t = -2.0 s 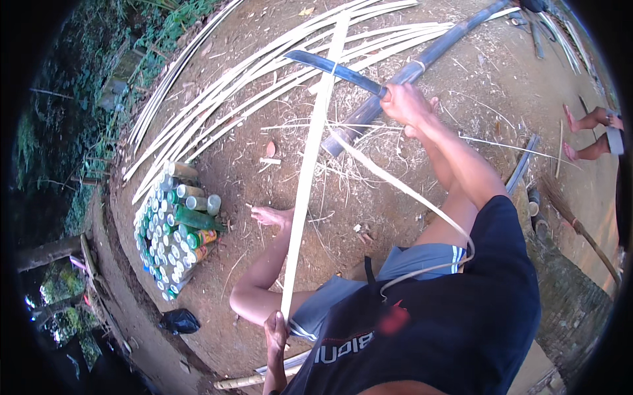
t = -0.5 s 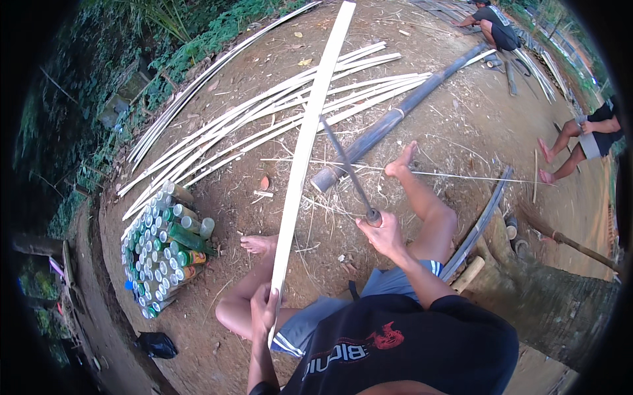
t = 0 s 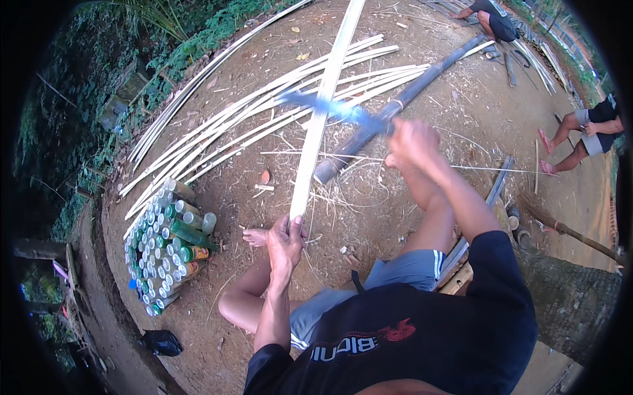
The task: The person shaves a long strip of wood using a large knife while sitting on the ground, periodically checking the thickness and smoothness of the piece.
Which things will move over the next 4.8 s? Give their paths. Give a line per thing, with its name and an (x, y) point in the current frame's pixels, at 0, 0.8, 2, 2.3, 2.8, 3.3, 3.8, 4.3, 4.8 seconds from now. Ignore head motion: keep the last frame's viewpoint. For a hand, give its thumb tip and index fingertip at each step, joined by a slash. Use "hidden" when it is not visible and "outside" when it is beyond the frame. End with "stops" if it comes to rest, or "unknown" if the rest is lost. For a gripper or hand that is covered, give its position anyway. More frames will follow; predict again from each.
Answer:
large knife with reddish handle: (356, 116) (370, 46) (360, 90) (379, 44) (382, 87) (328, 182) (373, 124) (353, 223) (347, 245)
long pale bamboo strip: (310, 153) (313, 124) (302, 152) (309, 145) (305, 171) (294, 246) (303, 275) (313, 244) (310, 243)
left hand: (295, 217)/(298, 227) (292, 228)/(293, 237) (290, 219)/(295, 230) (293, 223)/(297, 234) (292, 219)/(300, 229) (232, 330)/(224, 328) (279, 356)/(278, 362) (308, 273)/(313, 286) (305, 274)/(309, 287)
right hand: (391, 143)/(391, 139) (404, 67)/(407, 69) (396, 120)/(396, 120) (402, 76)/(405, 78) (370, 115)/(371, 125) (320, 190)/(310, 194) (346, 116)/(345, 121) (374, 244)/(379, 239) (377, 230)/(375, 227)

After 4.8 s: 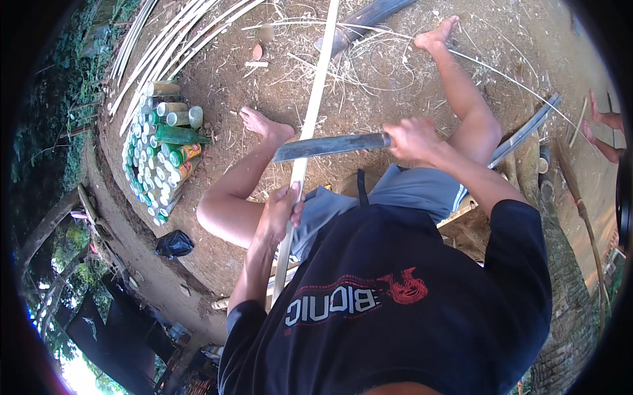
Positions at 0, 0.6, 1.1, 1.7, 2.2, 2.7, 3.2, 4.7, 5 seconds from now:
large knife with reddish handle: (354, 143) (357, 122) (375, 47) (344, 162) (367, 68) (352, 117) (350, 114) (350, 86) (359, 69)
long pale bamboo strip: (305, 143) (302, 157) (300, 163) (300, 175) (297, 178) (300, 179) (307, 171) (297, 180) (296, 183)
left hand: (296, 184)/(302, 200) (283, 231)/(287, 248) (262, 282)/(266, 297) (275, 273)/(279, 289) (270, 292)/(273, 305) (269, 296)/(271, 307) (281, 183)/(283, 184) (276, 261)/(284, 278) (270, 274)/(277, 289)
right hand: (395, 130)/(393, 126) (394, 119)/(396, 118) (396, 92)/(398, 92) (386, 150)/(389, 145) (394, 95)/(394, 95) (386, 124)/(386, 122) (381, 131)/(382, 130) (382, 90)/(386, 91) (389, 70)/(391, 72)

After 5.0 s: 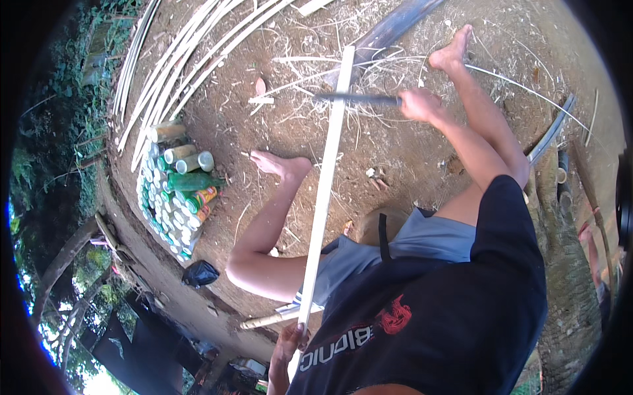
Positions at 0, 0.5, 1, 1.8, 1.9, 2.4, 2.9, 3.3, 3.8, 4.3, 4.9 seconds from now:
large knife with reddish handle: (373, 100) (353, 164) (372, 108) (385, 83) (379, 72) (367, 136) (390, 81) (350, 197) (382, 96) (381, 71) (373, 153)
long pale bamboo strip: (318, 232) (316, 245) (316, 247) (322, 248) (319, 250) (310, 246) (304, 240) (305, 242) (305, 248) (297, 239) (145, 52)
left hand: (300, 323)/(307, 333) (305, 316)/(311, 326) (305, 323)/(310, 333) (309, 332)/(314, 343) (305, 331)/(310, 341) (297, 323)/(296, 328) (289, 328)/(287, 330) (288, 331)/(282, 318) (289, 336)/(286, 328) (280, 344)/(276, 336) (277, 163)/(240, 164)
right hand: (405, 99)/(408, 100) (392, 167)/(393, 165) (400, 158)/(399, 157) (408, 95)/(411, 94) (400, 92)/(404, 92) (401, 149)/(404, 150) (412, 103)/(413, 102) (389, 177)/(391, 176) (407, 127)/(409, 130) (397, 100)/(402, 104) (364, 124)/(402, 38)

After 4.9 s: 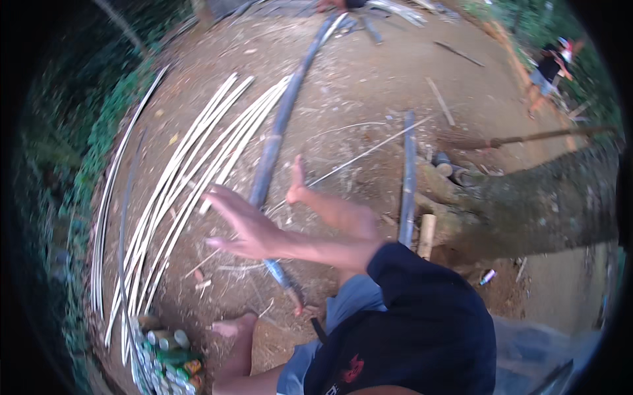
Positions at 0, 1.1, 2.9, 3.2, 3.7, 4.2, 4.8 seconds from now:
long pale bamboo strip: (122, 247) (321, 112) (352, 222) (345, 225) (345, 238) (350, 245) (326, 211)
left hand: (233, 321)/(207, 326) (286, 63)/(267, 47) (371, 250)/(364, 237) (369, 252)/(364, 240) (358, 252)/(361, 246) (355, 254)/(364, 249) (352, 255)/(363, 250)
right hand: (225, 251)/(223, 209) (399, 255)/(396, 260) (365, 230)/(361, 245) (360, 236)/(355, 246) (361, 257)/(361, 261) (371, 284)/(373, 287) (387, 302)/(392, 315)

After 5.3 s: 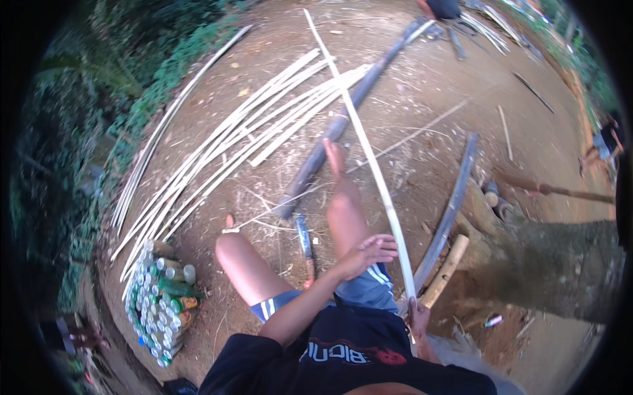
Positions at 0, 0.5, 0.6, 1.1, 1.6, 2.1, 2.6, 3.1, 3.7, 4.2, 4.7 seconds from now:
long pale bamboo strip: (379, 180) (447, 172) (460, 169) (501, 178) (486, 158) (480, 153) (443, 141) (454, 174) (501, 195) (516, 205) (487, 188)
right hand: (411, 295)/(406, 310) (415, 289)/(408, 301) (418, 288)/(411, 301) (422, 289)/(412, 301) (426, 283)/(415, 294) (440, 283)/(428, 297) (429, 270)/(418, 284) (421, 281)/(411, 293) (428, 292)/(417, 305) (438, 281)/(423, 288) (417, 223)/(407, 227)

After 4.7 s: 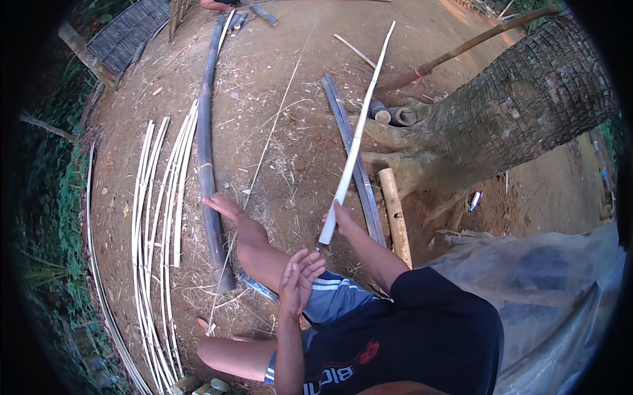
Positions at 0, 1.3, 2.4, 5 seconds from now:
long pale bamboo strip: (358, 136) (336, 139) stops
left hand: (295, 263)/(306, 251) (295, 264)/(307, 250) (310, 295)/(315, 293) unknown
right hand: (336, 199)/(331, 207) (351, 262)/(358, 266) (357, 259)/(356, 259) unknown

